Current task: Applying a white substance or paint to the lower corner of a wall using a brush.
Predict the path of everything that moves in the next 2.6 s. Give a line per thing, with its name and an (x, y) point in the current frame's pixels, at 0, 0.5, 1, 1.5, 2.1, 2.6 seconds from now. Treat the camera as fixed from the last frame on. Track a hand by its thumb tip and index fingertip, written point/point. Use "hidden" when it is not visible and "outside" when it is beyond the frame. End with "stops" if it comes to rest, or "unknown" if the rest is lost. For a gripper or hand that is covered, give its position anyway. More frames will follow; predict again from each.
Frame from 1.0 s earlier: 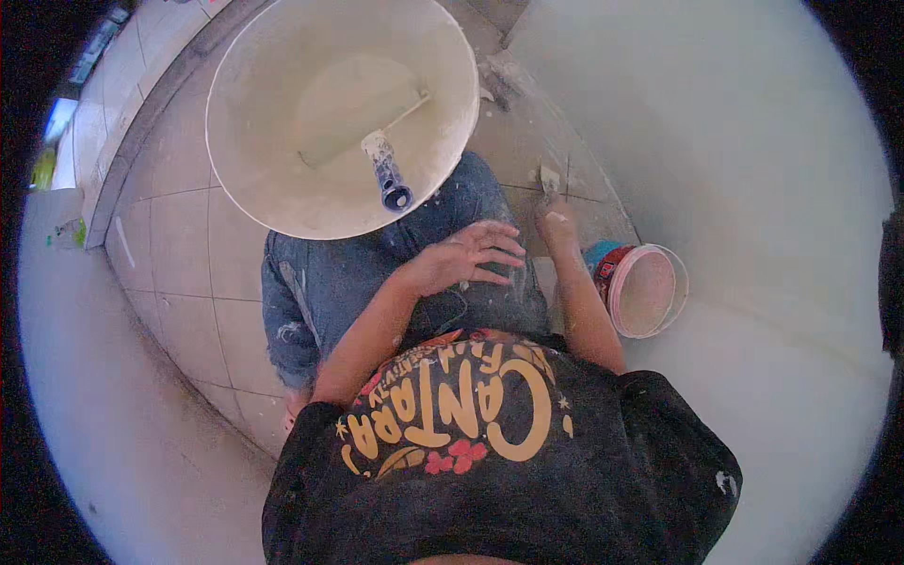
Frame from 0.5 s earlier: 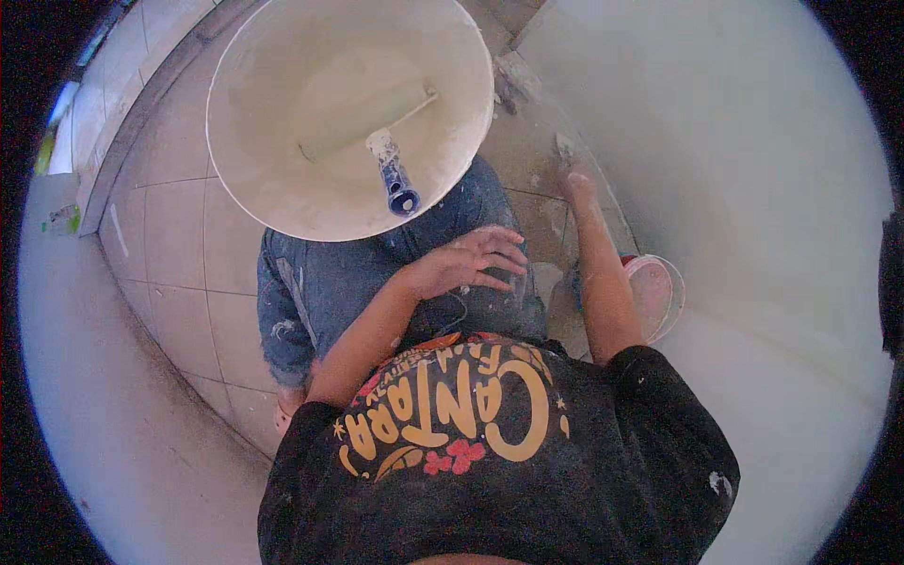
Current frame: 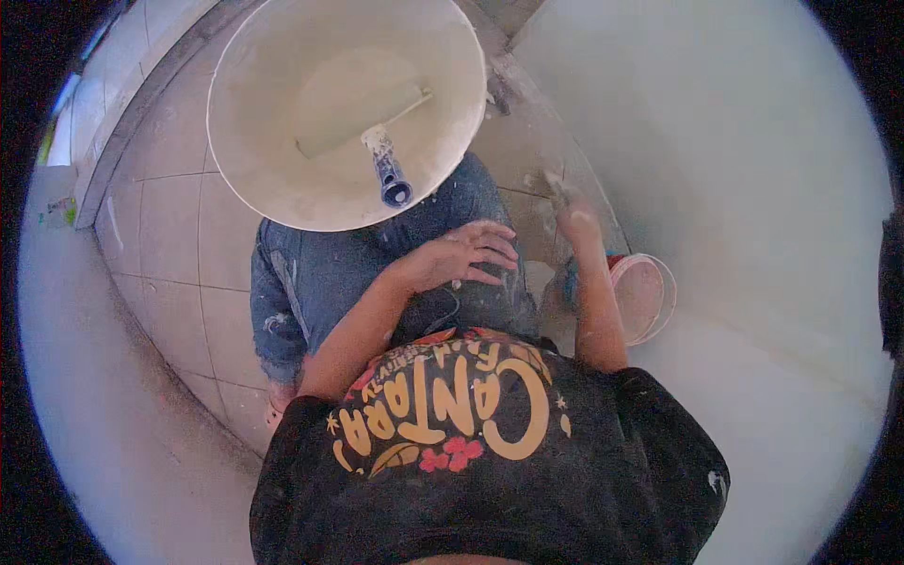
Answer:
small paintbrush: (557, 188) (548, 188) (554, 142) (547, 199) (552, 143) (536, 185)
right hand: (551, 200)/(562, 196) (536, 211)/(553, 201) (551, 158)/(563, 158) (543, 212)/(553, 216) (551, 153)/(556, 154) (532, 197)/(536, 198)

